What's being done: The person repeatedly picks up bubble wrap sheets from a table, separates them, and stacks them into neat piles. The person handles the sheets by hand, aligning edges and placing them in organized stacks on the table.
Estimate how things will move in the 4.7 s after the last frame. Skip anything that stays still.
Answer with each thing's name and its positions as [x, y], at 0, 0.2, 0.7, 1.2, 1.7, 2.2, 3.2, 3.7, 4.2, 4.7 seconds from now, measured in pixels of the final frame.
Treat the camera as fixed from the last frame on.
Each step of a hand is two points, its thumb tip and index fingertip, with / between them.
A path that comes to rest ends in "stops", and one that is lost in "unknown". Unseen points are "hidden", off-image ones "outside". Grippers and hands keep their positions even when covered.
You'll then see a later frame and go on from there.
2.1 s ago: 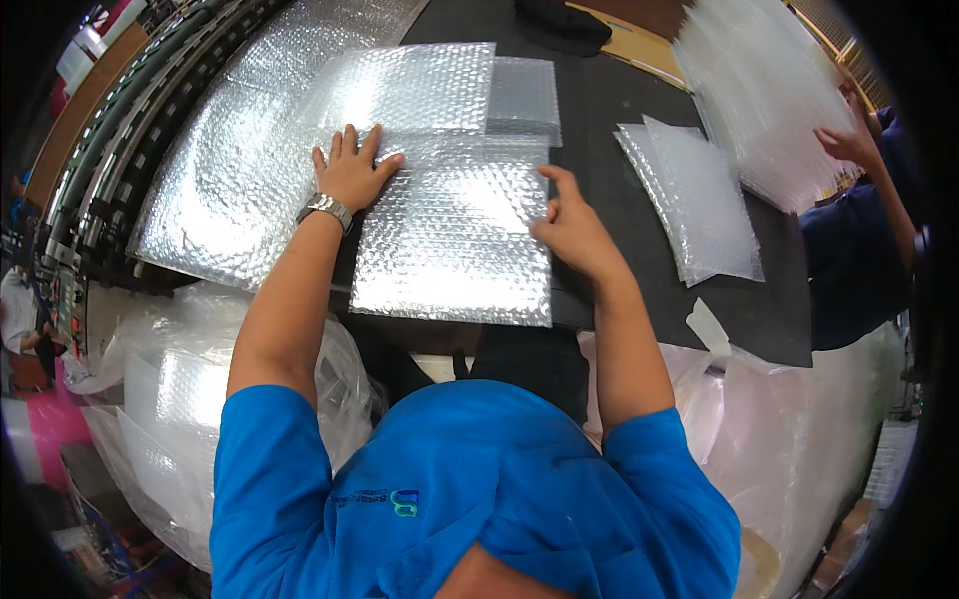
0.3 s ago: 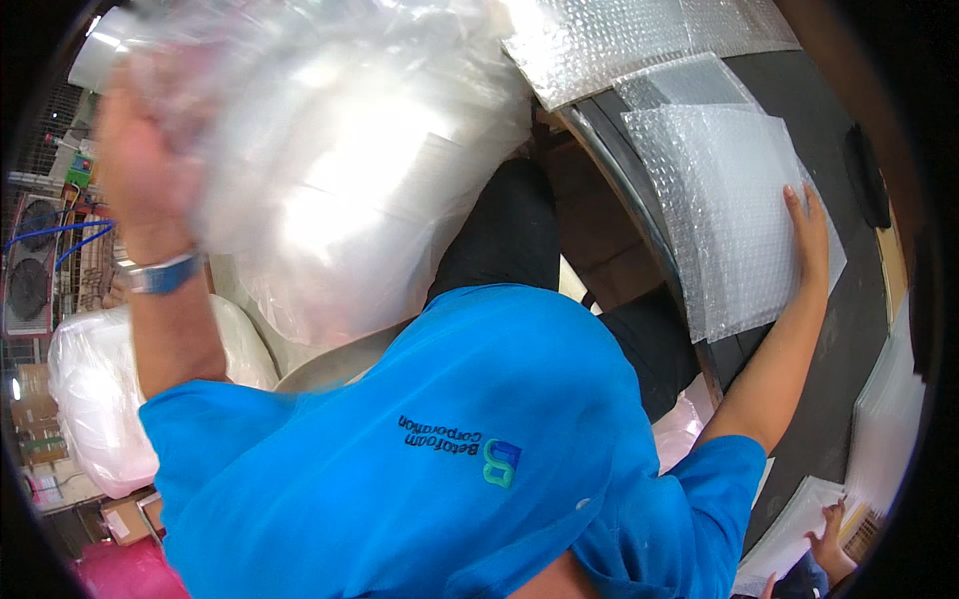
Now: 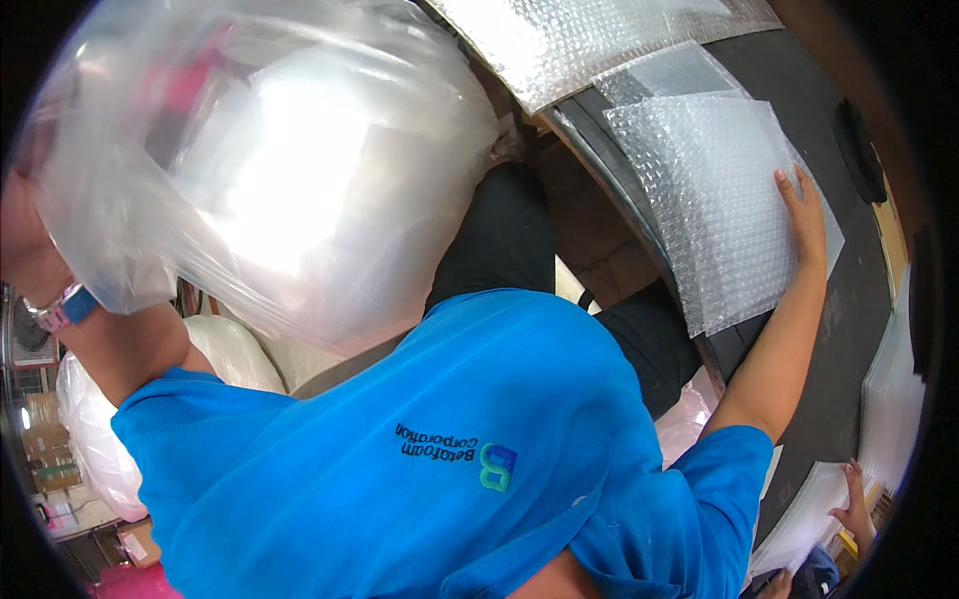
large clear plastic bag: [277, 172] [364, 174] [342, 128] stops
stack of bubble wrap sheets: [712, 210] [710, 207] [711, 206] [725, 248] [732, 240] [822, 152] [822, 192] [812, 169] [812, 167] [812, 182]
left hand: [46, 191]/[103, 43] [146, 313]/[215, 213] [595, 93]/[590, 54] [744, 149]/[732, 133] [756, 116]/[738, 124] [751, 67]/outside [747, 153]/[753, 86] [730, 151]/[747, 113] [702, 133]/[730, 109] [742, 146]/[727, 54]
right hand: [777, 172]/[796, 167] [777, 176]/[797, 167] [800, 214]/[834, 201] [797, 245]/[837, 243] [800, 250]/[836, 245] unknown

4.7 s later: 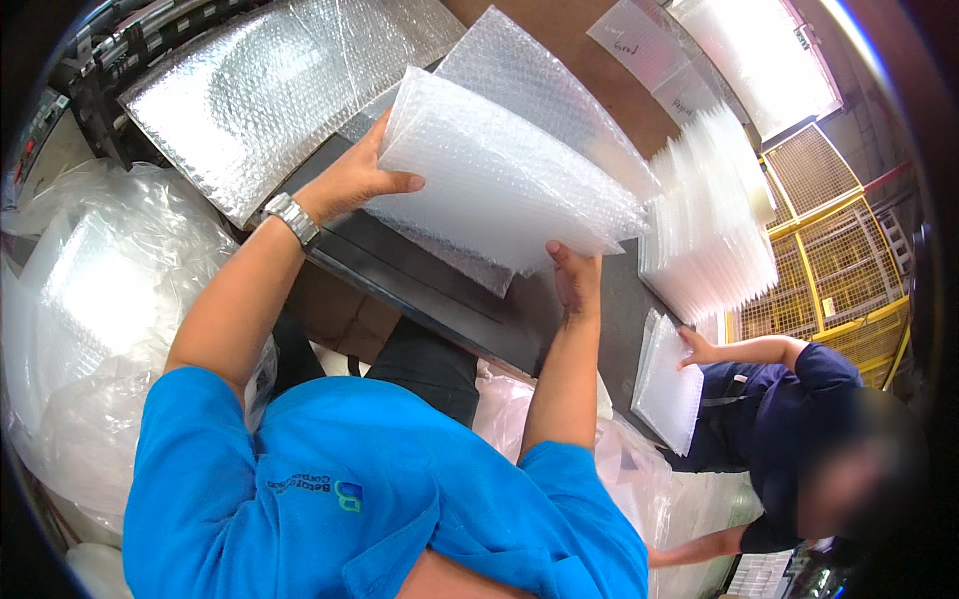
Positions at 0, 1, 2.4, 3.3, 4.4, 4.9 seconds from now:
stack of bubble wrap sheets: [506, 172] [639, 195] [507, 199] [500, 170] [521, 180] [521, 183]
stack of bubble wrap sheets: hidden [436, 139] [381, 103] stops
left hand: [428, 182]/[408, 100] [413, 146]/[407, 115] [424, 228]/[420, 138] [455, 202]/[429, 137] [435, 234]/[418, 185] [433, 236]/[417, 188]
right hand: [551, 247]/[577, 210] [668, 268]/[652, 243] [558, 281]/[584, 244] [552, 169]/[611, 75] [660, 135]/[656, 126] [698, 136]/[693, 155]

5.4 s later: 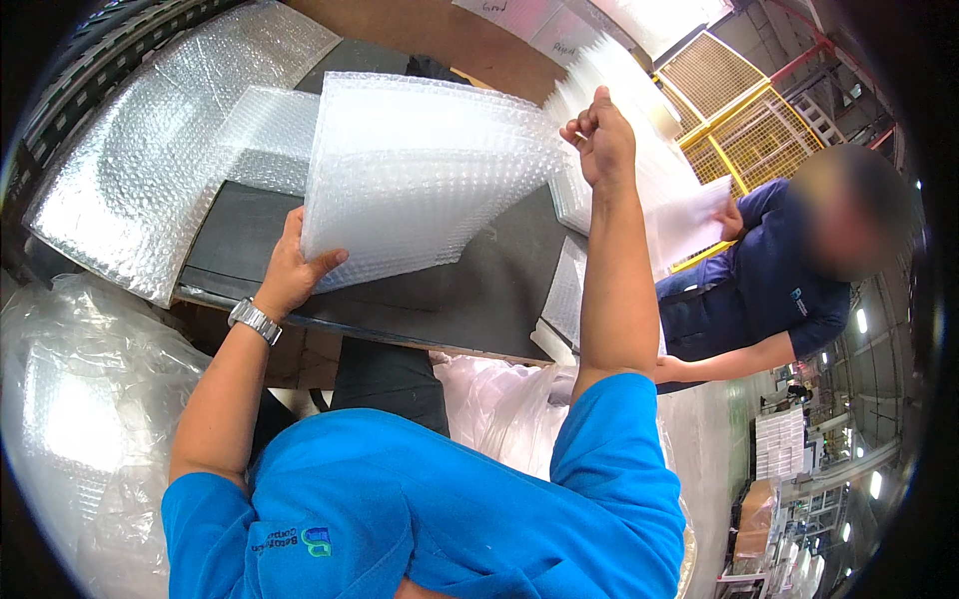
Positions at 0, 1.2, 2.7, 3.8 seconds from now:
stack of bubble wrap sheets: [423, 177] [409, 171] [275, 119] [261, 122]
left hand: [348, 252]/[321, 208] [352, 251]/[328, 207] [238, 181]/[275, 173] [209, 199]/[253, 188]
right hand: [594, 92]/[588, 109] outside/[397, 16] [452, 234]/[450, 241] [404, 268]/[411, 273]

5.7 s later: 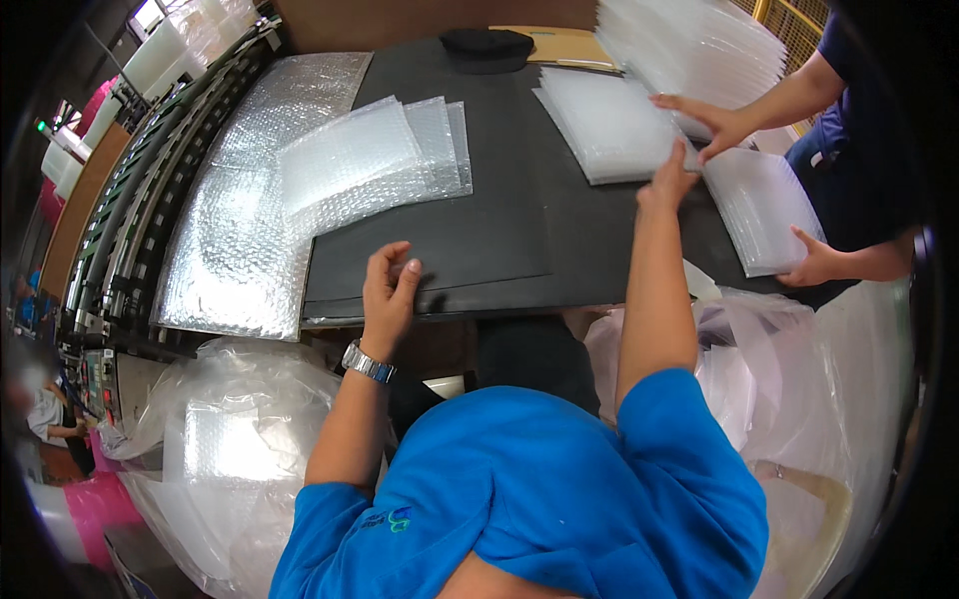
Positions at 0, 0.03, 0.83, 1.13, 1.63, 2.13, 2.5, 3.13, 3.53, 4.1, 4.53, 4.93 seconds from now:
stack of bubble wrap sheets: [614, 126] [604, 171] stops
stack of bubble wrap sheets: [375, 162] [375, 162] [387, 159] [369, 129] [410, 163] [395, 142] [362, 202] [331, 237] [361, 220] [284, 291] [296, 279] [347, 238]
left hand: [418, 267]/[410, 251] [409, 259]/[400, 244] [349, 221]/[329, 200] [321, 200]/[273, 186] [370, 218]/[347, 193] [348, 217]/[247, 206] [378, 245]/[271, 166] [423, 233]/[378, 190] [439, 246]/[402, 216] stops
right hand: [676, 136]/[682, 152] [672, 138]/[682, 150] [435, 140]/[438, 145] [482, 144]/[474, 94] [510, 170]/[516, 120] [528, 159]/[525, 115] [555, 133]/[505, 80] [498, 141]/[472, 54] [427, 84]/[420, 37] outside outside [505, 38]/[504, 34]

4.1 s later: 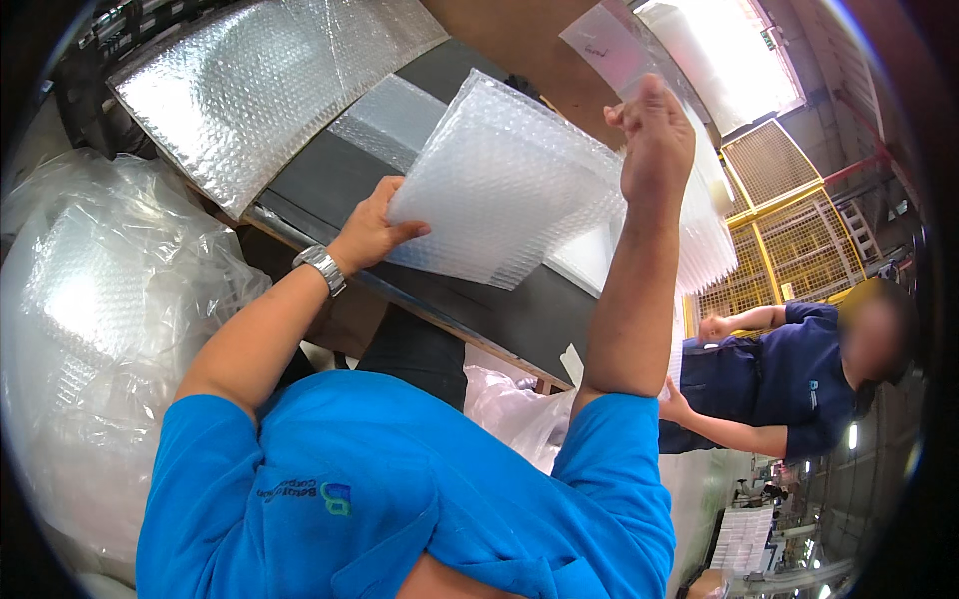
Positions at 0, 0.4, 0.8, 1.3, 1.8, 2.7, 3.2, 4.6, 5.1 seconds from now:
stack of bubble wrap sheets: [502, 183] [501, 181] [500, 182] [502, 180] [499, 184] [501, 179] [505, 187] [412, 174] [129, 257]
thin bunch of bubble wrap sheets: hidden hidden hidden hidden hidden hidden hidden [538, 199] [582, 226]
left hand: [430, 226]/[412, 189] [427, 223]/[410, 187] [426, 224]/[409, 187] [423, 227]/[402, 188] [416, 227]/[390, 189] [419, 226]/[391, 186] [416, 227]/[391, 188] [331, 180]/[315, 154] unknown
right hand: [645, 85]/[628, 94] [681, 104]/[659, 114] [603, 138]/[600, 133] [677, 153]/[668, 154] [582, 227]/[579, 201] [567, 219]/[567, 216] [564, 231]/[569, 225] [546, 239]/[523, 218] [615, 250]/[635, 240]

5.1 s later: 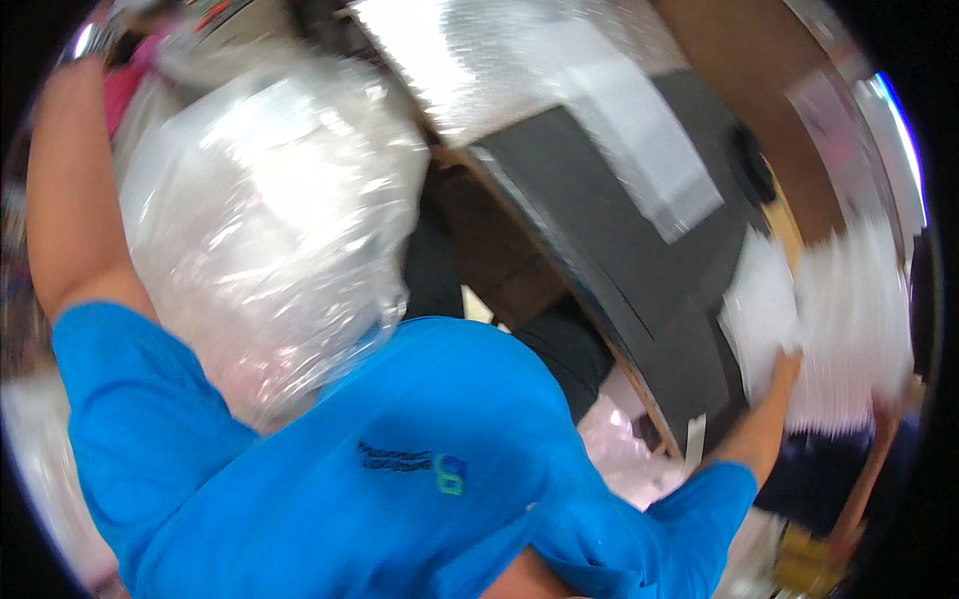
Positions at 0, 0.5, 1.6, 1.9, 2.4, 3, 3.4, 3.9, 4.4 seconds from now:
large clear plastic bag: [270, 225] [270, 225] [316, 202] [312, 205] [258, 204] [268, 162] stops
stack of bubble wrap sheets: [336, 138] [171, 166] [183, 175] [183, 175] [183, 175] hidden hidden hidden hidden
stack of bubble wrap sheets: [629, 132] [629, 132] [629, 132] [629, 132] [629, 132] [629, 132] [648, 173] [689, 130] [689, 190]
right hand: [780, 347]/[800, 346] [749, 271]/[760, 274] [661, 172]/[672, 133] [636, 187]/[633, 145] [544, 218]/[541, 175] [704, 202]/[713, 217] [694, 197]/[714, 215] [725, 228]/[759, 200] [702, 266]/[726, 243]

